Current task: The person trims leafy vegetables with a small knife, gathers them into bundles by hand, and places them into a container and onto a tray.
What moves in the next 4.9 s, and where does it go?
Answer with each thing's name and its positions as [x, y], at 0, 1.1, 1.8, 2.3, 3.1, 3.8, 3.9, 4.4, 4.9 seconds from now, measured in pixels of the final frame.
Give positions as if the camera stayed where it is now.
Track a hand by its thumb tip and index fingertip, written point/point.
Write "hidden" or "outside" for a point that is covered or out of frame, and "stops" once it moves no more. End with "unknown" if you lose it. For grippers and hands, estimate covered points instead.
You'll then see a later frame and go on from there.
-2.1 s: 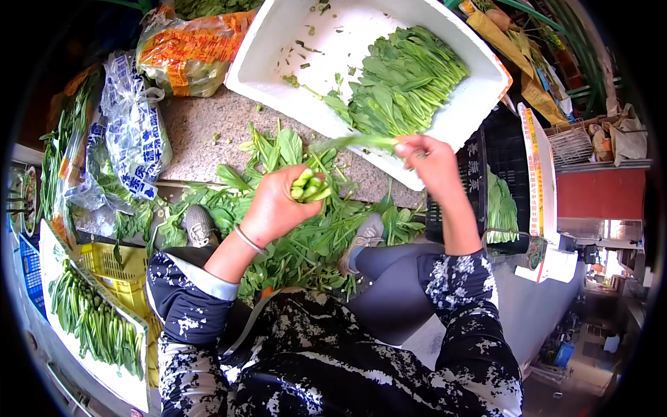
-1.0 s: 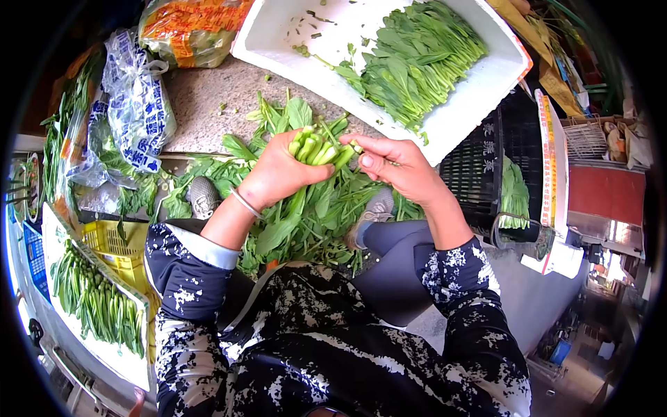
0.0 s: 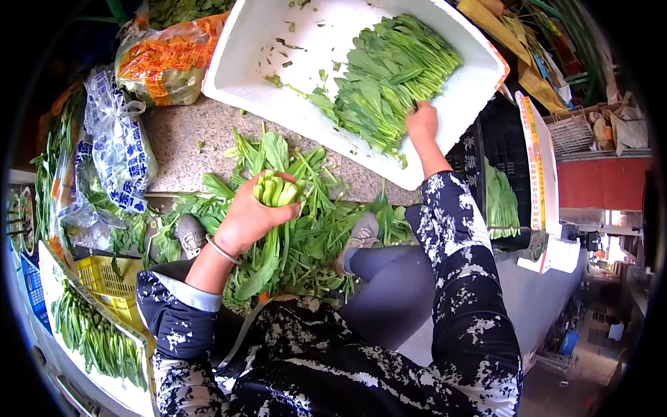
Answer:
small knife with orange handle: [415, 106] [354, 174] [345, 187] [339, 169] hidden hidden [449, 98] [355, 175] [339, 185]
bundle of trimmed leafy greens: [273, 211] [273, 223] [277, 215] [273, 212] [274, 216] [270, 205] [270, 207] [283, 221] [276, 223]
left hand: [295, 210]/[291, 185] [300, 228]/[300, 199] [304, 215]/[299, 190] [297, 211]/[292, 187] [298, 217]/[299, 185] [294, 203]/[288, 176] [295, 203]/[291, 175] [307, 228]/[304, 201] [300, 208]/[301, 184]
right hand: [407, 107]/[417, 106] [324, 184]/[322, 171] [319, 185]/[311, 163] [328, 174]/[320, 163] [357, 128]/[351, 129] [433, 100]/[436, 97] [431, 105]/[435, 98] [323, 189]/[320, 182] [318, 182]/[303, 173]

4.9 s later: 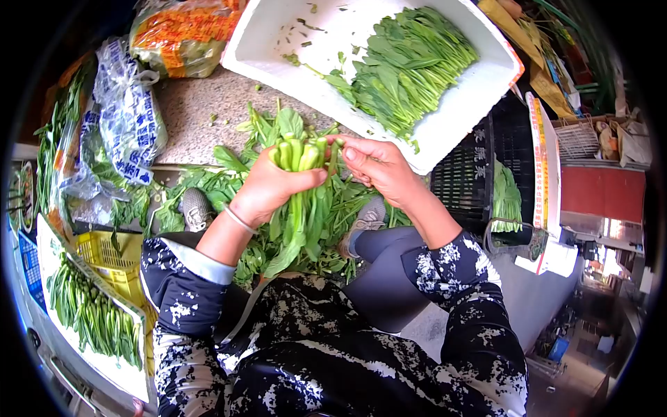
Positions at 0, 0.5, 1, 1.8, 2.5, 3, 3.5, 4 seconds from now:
small knife with orange handle: [365, 156] [432, 84] [455, 107] [352, 184] [358, 170] [362, 161] [366, 150] [356, 152]
bundle of trimmed leafy greens: [298, 190] [299, 162] [290, 176] [265, 200] [267, 202] [264, 234] [270, 228] [272, 234]
left hand: [325, 175]/[326, 153] [316, 161]/[317, 130] [318, 171]/[318, 147] [309, 190]/[310, 168] [305, 192]/[307, 164] [309, 199]/[309, 176] [309, 183]/[311, 154] [318, 185]/[304, 158]
right hand: [345, 151]/[328, 142] [426, 88]/[434, 82] [445, 86]/[439, 89] [343, 155]/[324, 137] [328, 164]/[333, 153] [334, 147]/[330, 135] [340, 131]/[338, 124] [325, 137]/[324, 130]

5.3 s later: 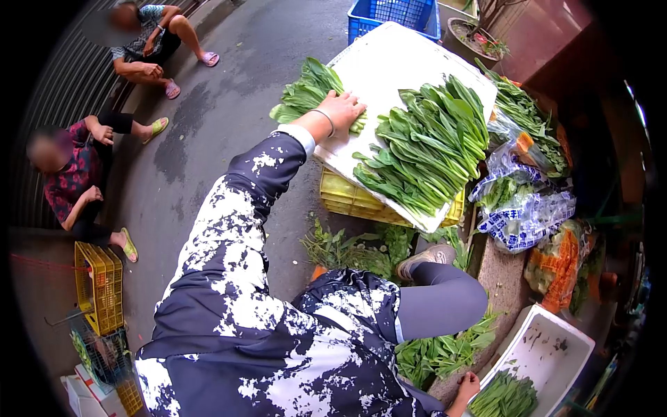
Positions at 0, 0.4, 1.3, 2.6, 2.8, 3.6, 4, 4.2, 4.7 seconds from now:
small knife with orange handle: hidden hidden hidden hidden hidden hidden outside outside [493, 416]
left hand: [341, 136]/[364, 106] [336, 148]/[365, 106] [444, 195]/[467, 180] [486, 358]/[494, 357] [488, 358]/[495, 357] [475, 360]/[486, 358] stops
right hand: [468, 372]/[468, 373] [470, 366]/[470, 367] [471, 373]/[469, 374] [520, 411]/outside [514, 410]/outside [486, 401]/[492, 407] outside [514, 410]/outside [507, 408]/[505, 416]

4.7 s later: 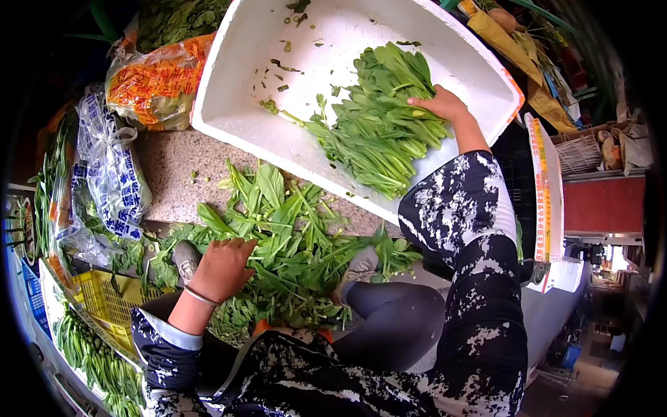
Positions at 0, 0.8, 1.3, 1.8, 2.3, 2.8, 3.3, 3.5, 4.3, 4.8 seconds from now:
small knife with orange handle: [422, 134] [375, 210] [422, 192] [432, 189] [427, 207] [324, 258] [298, 282] [304, 275] hidden hidden
small bundle of leafy green stalks: hidden hidden hidden [384, 164] [364, 151] [278, 270] [268, 269] [273, 269] [259, 250] [265, 276]
pile of untrimmed leafy greens: [386, 117] [382, 130] [376, 138] stops
left hand: [250, 272]/[252, 243] [251, 275]/[251, 246] [259, 280]/[263, 249] [264, 282]/[268, 254] [275, 271]/[278, 257] [283, 278]/[277, 265] [278, 271]/[270, 265] [282, 275]/[272, 270] [268, 255]/[259, 248] [279, 271]/[274, 257]
right hand: [408, 103]/[432, 93] [381, 217]/[390, 185] [413, 199]/[415, 196] [412, 183]/[409, 185] [412, 189]/[404, 189] [297, 260]/[296, 255] [285, 276]/[278, 251] [288, 275]/[281, 255] [408, 182]/[416, 171] [351, 222]/[354, 226]

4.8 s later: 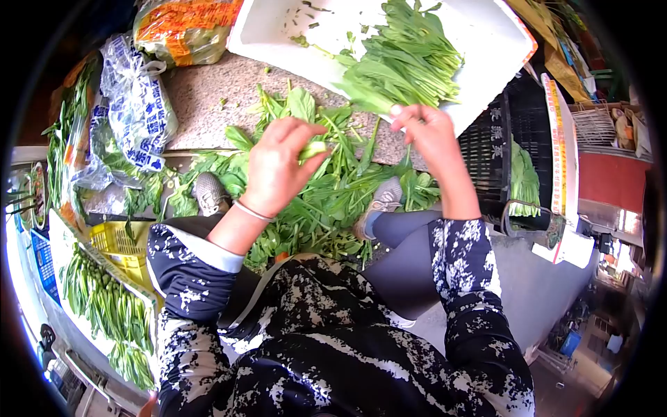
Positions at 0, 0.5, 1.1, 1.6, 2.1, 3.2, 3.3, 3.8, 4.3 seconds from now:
small knife with orange handle: hidden [365, 160] [355, 152] [415, 126] [454, 111] [384, 120] [379, 121] [366, 128] [366, 132]
small bundle of leafy green stalks: [310, 153] [303, 142] [289, 144] [287, 138] [284, 139] [302, 135] [303, 136] [307, 144] [307, 149]
left hand: [323, 150]/[322, 130] [326, 147]/[320, 141] [312, 143]/[308, 142] [303, 129]/[304, 132] [304, 130]/[302, 134] [315, 142]/[313, 121] [313, 143]/[311, 121] [316, 155]/[310, 134] [324, 159]/[309, 133]
right hand: [392, 111]/[394, 120] [353, 125]/[334, 127] [338, 157]/[333, 158] [427, 113]/[434, 108] [436, 99]/[437, 100] [343, 133]/[346, 110] [339, 136]/[341, 112] [327, 148]/[333, 126] [327, 131]/[331, 131]

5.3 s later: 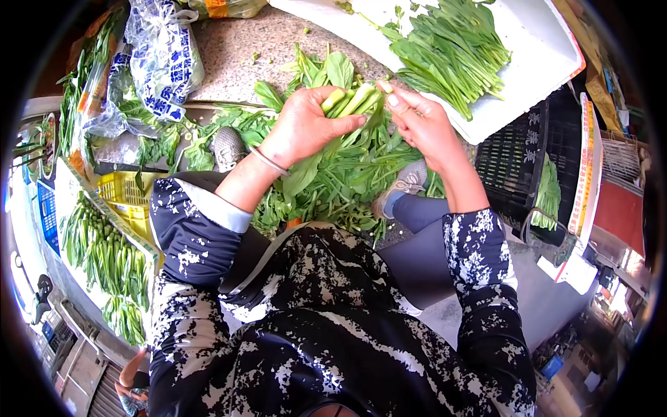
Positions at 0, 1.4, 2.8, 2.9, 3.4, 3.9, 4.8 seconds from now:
small knife with orange handle: [404, 106] hidden [412, 140] [411, 141] hidden hidden [442, 98]
small bundle of leafy green stalks: [339, 117] [346, 126] [341, 127] [342, 128] [348, 134] [339, 128] [342, 104]
left hand: [360, 122]/[355, 109] [364, 135]/[349, 120] [377, 124]/[373, 110] [377, 121]/[374, 108] [379, 123]/[378, 116] [370, 116]/[371, 103] [356, 112]/[351, 99]
right hand: [389, 103]/[382, 93] [457, 90]/[461, 92] [405, 104]/[379, 98] [399, 108]/[377, 100] [451, 92]/[461, 89] [472, 101]/[477, 100] [403, 107]/[404, 93]

